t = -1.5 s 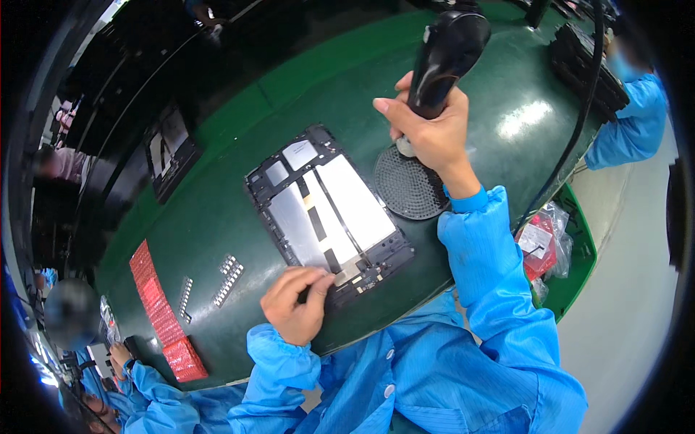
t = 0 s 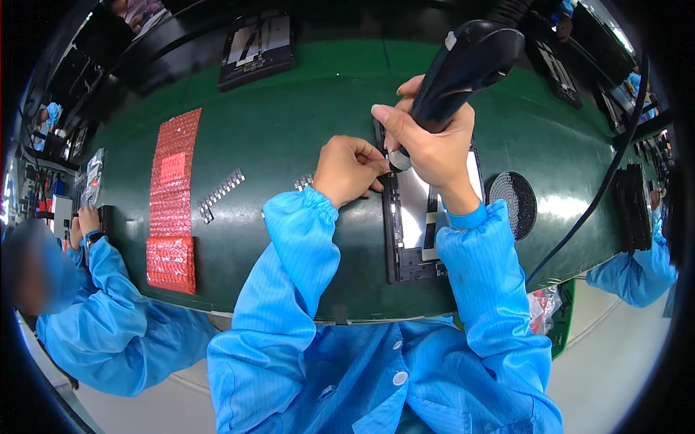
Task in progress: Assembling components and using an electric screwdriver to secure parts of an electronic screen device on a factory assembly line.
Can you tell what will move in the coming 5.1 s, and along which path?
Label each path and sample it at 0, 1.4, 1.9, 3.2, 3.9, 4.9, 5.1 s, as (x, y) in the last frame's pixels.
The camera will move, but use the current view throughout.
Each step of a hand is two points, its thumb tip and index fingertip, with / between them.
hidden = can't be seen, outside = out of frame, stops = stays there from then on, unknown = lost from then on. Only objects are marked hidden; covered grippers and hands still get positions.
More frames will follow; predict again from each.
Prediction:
black electric screwdriver: (454, 81) (575, 136) (598, 152) (450, 76) (545, 160) (509, 146) (505, 146)
black tablet screen assembly with silver panels: (430, 206) (430, 206) (430, 206) (430, 206) (411, 84) (413, 49) (413, 49)
wide strip of small metal brackets: (303, 182) (303, 182) (303, 182) (303, 182) hidden (307, 191) (316, 200)
left hand: (385, 165)/(383, 166) (379, 164)/(369, 166) (382, 158)/(376, 161) (382, 158)/(380, 161) (392, 151)/(391, 127) (303, 208)/(284, 179) (304, 208)/(293, 182)
right hand: (378, 111)/(398, 93) (530, 126)/(542, 126) (551, 124)/(562, 118) (381, 101)/(399, 86) (481, 154)/(500, 143) (452, 170)/(468, 148) (453, 169)/(468, 147)

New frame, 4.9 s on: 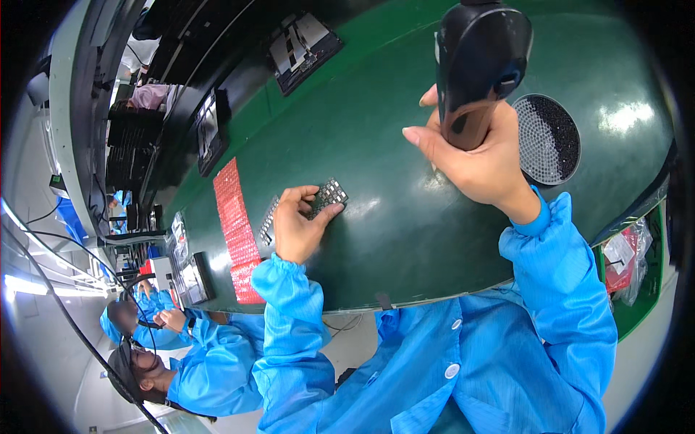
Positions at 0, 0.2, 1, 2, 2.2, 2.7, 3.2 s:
black electric screwdriver: (476, 74) (472, 77) (466, 83) (456, 86) (454, 85) (408, 114) (426, 100)
wide strip of small metal brackets: (329, 196) (337, 201) (349, 192) (339, 204) (339, 204) hidden hidden
small metal bracket piece: hidden hidden hidden (326, 179) (319, 173) (374, 183) (383, 159)
left hand: (339, 209)/(315, 190) (337, 210)/(321, 190) (349, 193)/(349, 184) (326, 180)/(330, 184) (325, 180)/(323, 182) (403, 190)/(400, 187) (389, 170)/(369, 131)
right hand: (417, 136)/(425, 104) (419, 134)/(426, 102) (419, 137)/(429, 110) (418, 139)/(426, 108) (421, 135)/(430, 108) (400, 176)/(400, 135) (405, 152)/(408, 122)

